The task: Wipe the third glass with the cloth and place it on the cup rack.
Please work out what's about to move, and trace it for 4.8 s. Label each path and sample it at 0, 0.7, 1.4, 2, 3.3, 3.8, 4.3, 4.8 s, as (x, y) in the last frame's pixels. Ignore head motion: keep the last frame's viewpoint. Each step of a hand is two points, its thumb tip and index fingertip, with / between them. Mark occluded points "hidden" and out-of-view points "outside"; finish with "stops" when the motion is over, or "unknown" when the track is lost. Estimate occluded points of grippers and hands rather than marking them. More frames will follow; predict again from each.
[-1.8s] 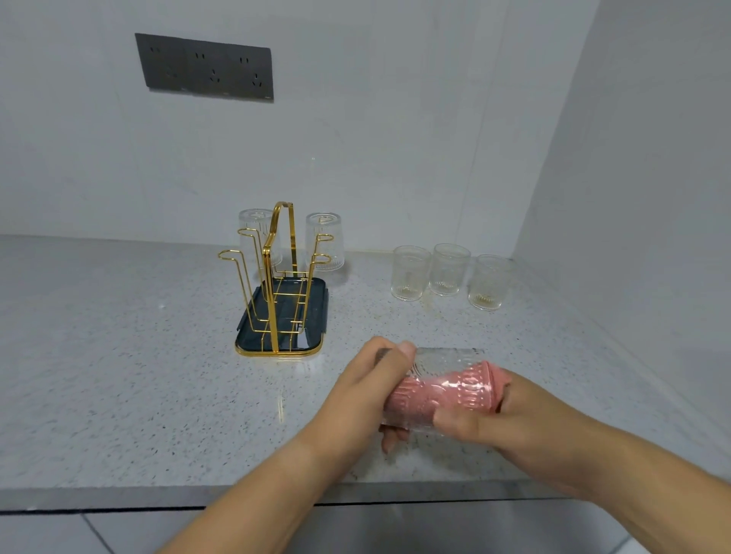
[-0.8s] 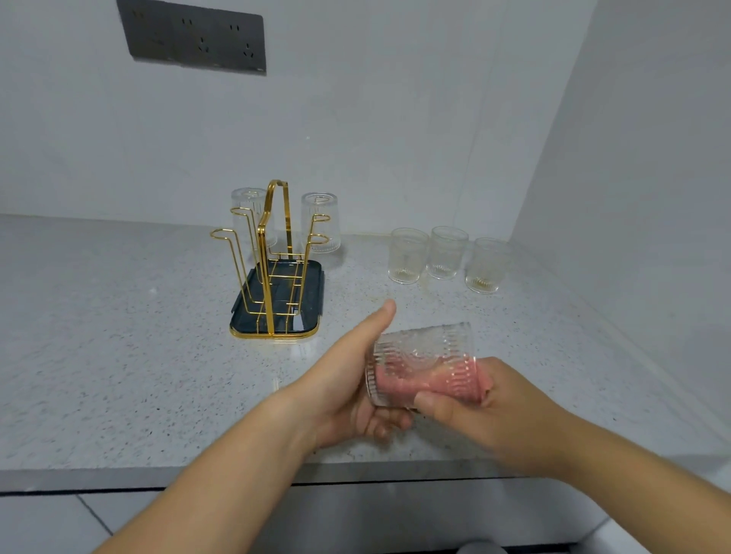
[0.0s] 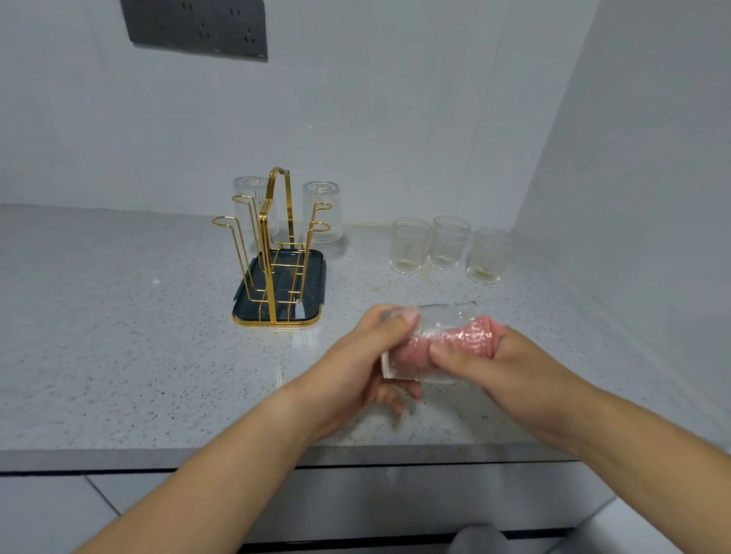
clear embossed drinking glass: (431, 342) (435, 351) (428, 352) (398, 329) (432, 330) (431, 326) (429, 324) (425, 326)
pink cloth with green trim: (448, 345) (450, 351) (441, 356) (441, 333) (469, 326) (473, 330) (470, 328) (464, 331)
left hand: (419, 311)/(427, 331) (423, 314)/(421, 341) (417, 316)/(419, 343) (380, 298)/(398, 324) (445, 375)/(422, 298) (442, 368)/(415, 304) (445, 365)/(414, 304) (438, 362)/(414, 309)
right hand: (426, 346)/(402, 353) (427, 350)/(405, 354) (431, 340)/(405, 353) (510, 323)/(449, 346) (480, 306)/(442, 315) (479, 314)/(450, 335) (479, 319)/(448, 331) (466, 316)/(440, 331)

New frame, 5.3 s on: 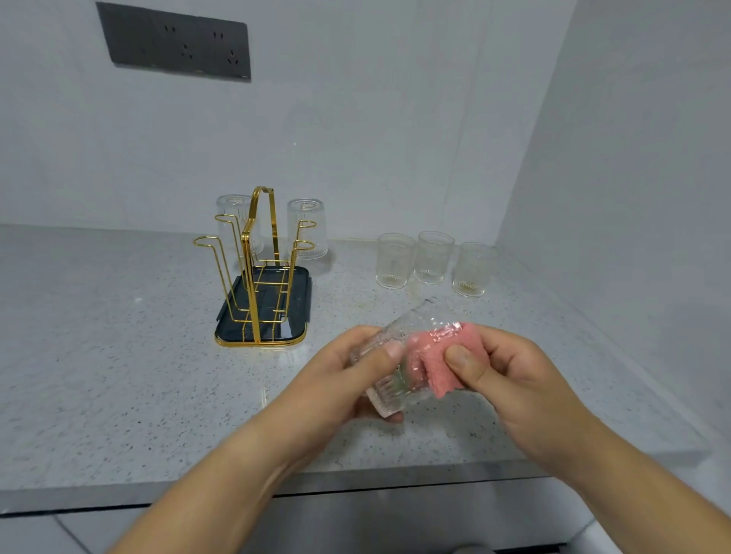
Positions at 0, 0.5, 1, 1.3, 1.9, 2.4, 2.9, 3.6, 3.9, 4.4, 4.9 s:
clear embossed drinking glass: (404, 358) (400, 350) (361, 322) (370, 319) (368, 310) (385, 321) (383, 330) (385, 331) (382, 326) (373, 344) (368, 330)
pink cloth with green trim: (445, 355) (450, 326) (403, 357) (412, 341) (408, 350) (423, 348) (420, 340) (420, 374) (426, 384) (453, 366) (480, 358)
left hand: (412, 347)/(412, 344) (417, 380)/(393, 313) (391, 300)/(387, 311) (394, 311)/(387, 287) (410, 331)/(403, 309) (430, 348)/(405, 311) (412, 335)/(413, 317) (418, 356)/(393, 320) (422, 365)/(382, 315) (403, 369)/(378, 335) (402, 355)/(368, 312)
right hand: (446, 339)/(424, 358) (471, 300)/(434, 319) (428, 339)/(404, 304) (422, 306)/(382, 293) (425, 316)/(378, 310) (446, 317)/(394, 308) (434, 324)/(409, 296) (432, 328)/(382, 331) (425, 360)/(396, 362) (454, 363)/(441, 352) (424, 326)/(401, 333)

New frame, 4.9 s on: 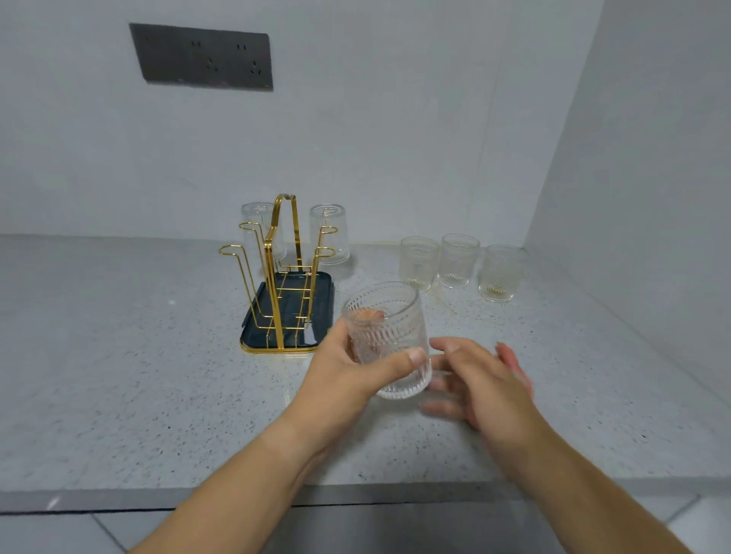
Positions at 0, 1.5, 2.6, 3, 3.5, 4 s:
clear embossed drinking glass: (389, 339) (235, 201) (254, 247) stops
left hand: (425, 366)/(390, 320) (229, 200)/(227, 178) (251, 256)/(244, 234) (249, 257)/(243, 236) (242, 259)/(231, 234) (279, 163)/(280, 147)
right hand: (448, 335)/(424, 341) (212, 166)/(236, 150) (236, 227)/(250, 208) (233, 231)/(247, 210) (245, 190)/(258, 186) (454, 226)/(451, 229)

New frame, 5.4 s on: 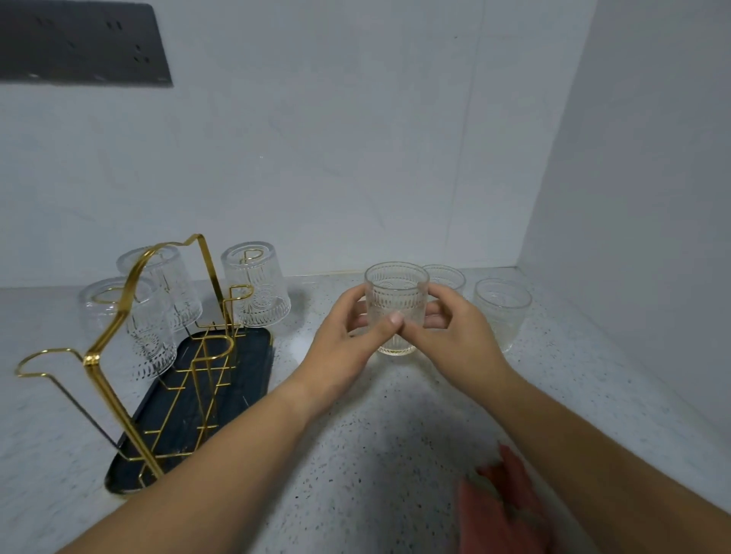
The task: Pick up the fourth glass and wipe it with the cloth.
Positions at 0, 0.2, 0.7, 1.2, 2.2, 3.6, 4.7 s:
pink cloth with green trim: (503, 508) (503, 508) (487, 551) (492, 523) outside outside (430, 482)
clear embossed drinking glass: (396, 307) (398, 335) (372, 479) (367, 530) (351, 512) (360, 501) (391, 509)
left hand: (397, 317)/(389, 288) (405, 355)/(385, 313) (356, 478)/(380, 439) (322, 512)/(393, 502) (358, 532)/(394, 480) (364, 497)/(404, 460) (341, 482)/(423, 468)
right hand: (387, 319)/(402, 289) (394, 357)/(406, 319) outside/(450, 469) (507, 485)/(468, 517) outside/(405, 469) outside/(411, 476) (446, 534)/(448, 398)

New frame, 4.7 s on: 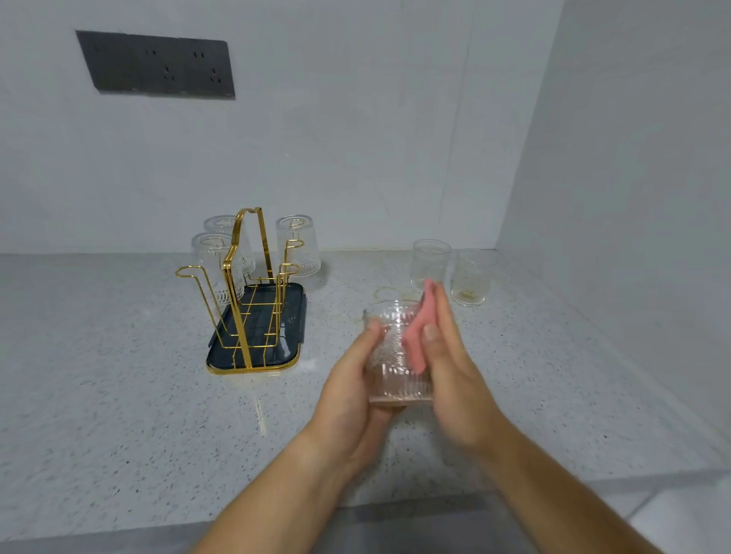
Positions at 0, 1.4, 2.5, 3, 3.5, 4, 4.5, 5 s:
pink cloth with green trim: (419, 328) (411, 332) (402, 354) (412, 344) (445, 304) (434, 363) (427, 405) (421, 387)
clear embossed drinking glass: (397, 352) (385, 335) (380, 337) (390, 342) (402, 366) (403, 375) (412, 401) (413, 377)
left hand: (372, 326)/(416, 324) (374, 309)/(413, 315) (356, 309)/(402, 311) (383, 321)/(416, 323) (408, 350)/(421, 343) (404, 349)/(418, 351) (428, 381)/(417, 372) (396, 339)/(412, 359)
right hand: (426, 322)/(429, 274) (417, 323)/(424, 274) (404, 348)/(419, 292) (414, 335)/(426, 285) (459, 306)/(432, 311) (410, 417)/(420, 380) (420, 440)/(390, 421) (396, 417)/(376, 404)

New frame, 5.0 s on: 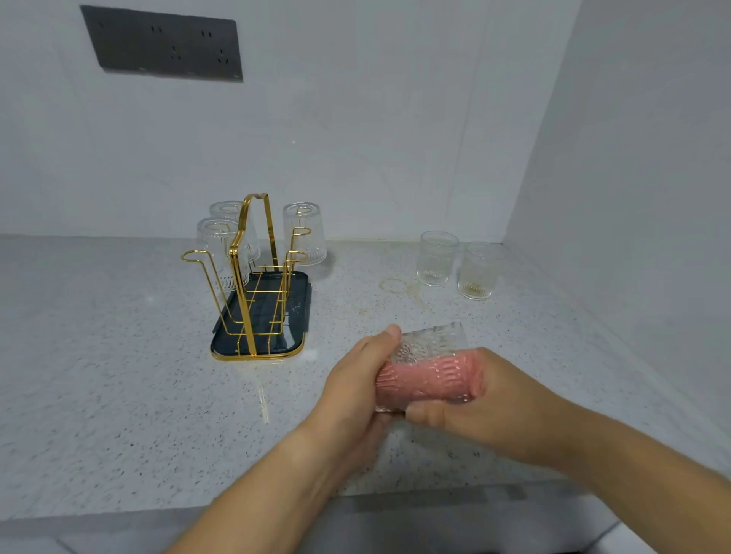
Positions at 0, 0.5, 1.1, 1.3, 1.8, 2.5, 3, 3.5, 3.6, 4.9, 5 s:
pink cloth with green trim: (431, 379) (445, 382) (449, 388) (450, 384) (441, 392) (431, 393) (429, 395) (437, 388) (440, 390) (447, 349) (447, 343)
clear embossed drinking glass: (421, 369) (429, 381) (432, 378) (433, 386) (433, 390) (425, 389) (421, 395) (426, 374) (430, 387) (400, 360) (406, 371)
left hand: (405, 330)/(420, 351) (411, 330)/(422, 364) (414, 330)/(434, 378) (416, 339)/(404, 367) (413, 347)/(416, 378) (391, 337)/(403, 384) (397, 351)/(406, 387) (393, 336)/(431, 388) (408, 358)/(419, 377) (398, 339)/(418, 334) (406, 351)/(422, 343)
right hand: (404, 409)/(384, 395) (421, 402)/(393, 388) (425, 397)/(396, 391) (426, 380)/(395, 381) (420, 383)/(396, 389) (405, 390)/(383, 398) (418, 373)/(390, 391) (420, 392)/(388, 396) (423, 374)/(394, 382) (441, 368)/(437, 306) (449, 354)/(429, 301)

